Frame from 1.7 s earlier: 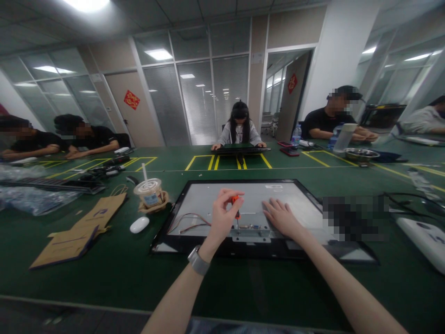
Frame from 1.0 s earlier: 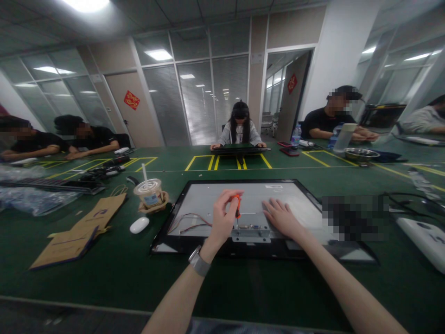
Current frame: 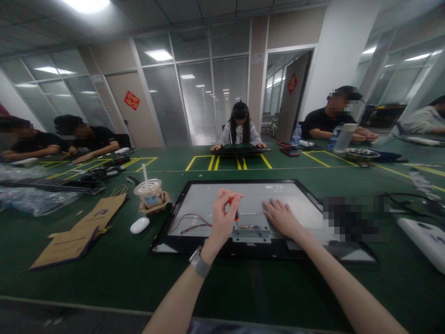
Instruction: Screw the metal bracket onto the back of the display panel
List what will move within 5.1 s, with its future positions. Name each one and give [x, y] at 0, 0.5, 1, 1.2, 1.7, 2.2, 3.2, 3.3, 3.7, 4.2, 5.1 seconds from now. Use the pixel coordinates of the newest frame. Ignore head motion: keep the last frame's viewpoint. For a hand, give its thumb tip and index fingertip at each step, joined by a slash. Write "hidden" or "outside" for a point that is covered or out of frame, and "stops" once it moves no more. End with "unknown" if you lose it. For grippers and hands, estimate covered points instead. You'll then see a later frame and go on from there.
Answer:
orange and black screwdriver: [236, 213] [239, 212] [238, 211] [240, 212] [238, 207] [236, 203] [238, 204] [238, 205] [239, 207] [235, 207] [233, 211]
left hand: [237, 197]/[243, 198] [242, 199]/[245, 195] [235, 196]/[244, 194] [241, 199]/[248, 195] [237, 200]/[244, 205] [242, 201]/[246, 195] [241, 203]/[248, 195] [243, 203]/[247, 196] [237, 201]/[246, 194] [242, 201]/[243, 199] [226, 196]/[235, 192]

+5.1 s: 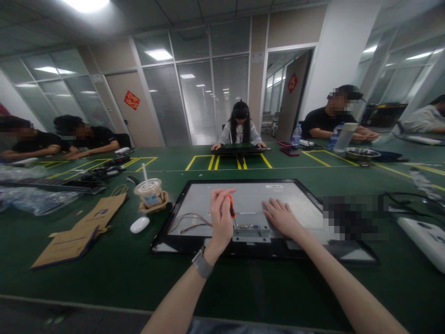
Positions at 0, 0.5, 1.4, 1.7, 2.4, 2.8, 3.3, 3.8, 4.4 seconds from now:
orange and black screwdriver: [232, 211] [230, 202] [234, 207] [234, 208] [237, 205] [242, 205] [249, 207] [249, 208] [253, 210]
left hand: [226, 196]/[235, 192] [234, 197]/[234, 190] [236, 204]/[242, 188] [240, 205]/[238, 194] [242, 203]/[242, 191] [240, 199]/[239, 184] [251, 207]/[247, 195] [250, 207]/[247, 195] [254, 211]/[252, 197]

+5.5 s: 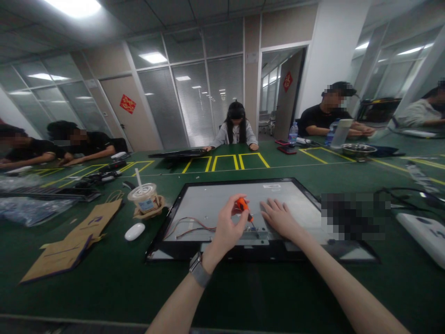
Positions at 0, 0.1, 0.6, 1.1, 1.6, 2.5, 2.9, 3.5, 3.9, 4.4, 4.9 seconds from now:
left hand: [247, 211]/[247, 197] [247, 210]/[247, 200] [243, 203]/[247, 201] [241, 202]/[246, 195] [237, 200]/[243, 192] [247, 209]/[248, 201] [246, 209]/[249, 198] [238, 201]/[243, 192] stops

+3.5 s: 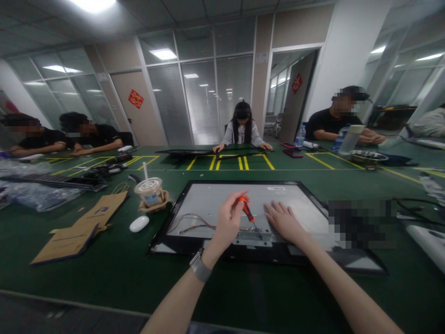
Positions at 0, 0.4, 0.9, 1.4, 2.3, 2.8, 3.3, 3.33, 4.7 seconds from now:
orange and black screwdriver: [249, 214] [251, 215] [251, 216] [249, 217] [247, 212] [250, 215] [253, 218] [254, 218] [258, 221]
left hand: [244, 200]/[249, 192] [248, 202]/[253, 196] [246, 200]/[251, 198] [245, 200]/[249, 197] [241, 196]/[246, 193] [244, 199]/[251, 195] [252, 207]/[259, 202] [253, 208]/[258, 203] [255, 218]/[263, 205]

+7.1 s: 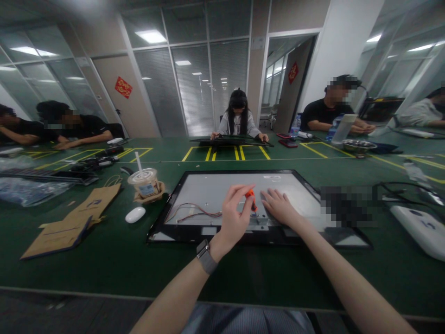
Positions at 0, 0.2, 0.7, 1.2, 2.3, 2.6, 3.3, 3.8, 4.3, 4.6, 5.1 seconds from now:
left hand: [252, 196]/[256, 187] [247, 195]/[252, 184] [244, 194]/[251, 184] [247, 194]/[250, 186] [245, 192]/[249, 184] [246, 192]/[250, 184] [243, 190]/[250, 183] [245, 191]/[251, 185] stops

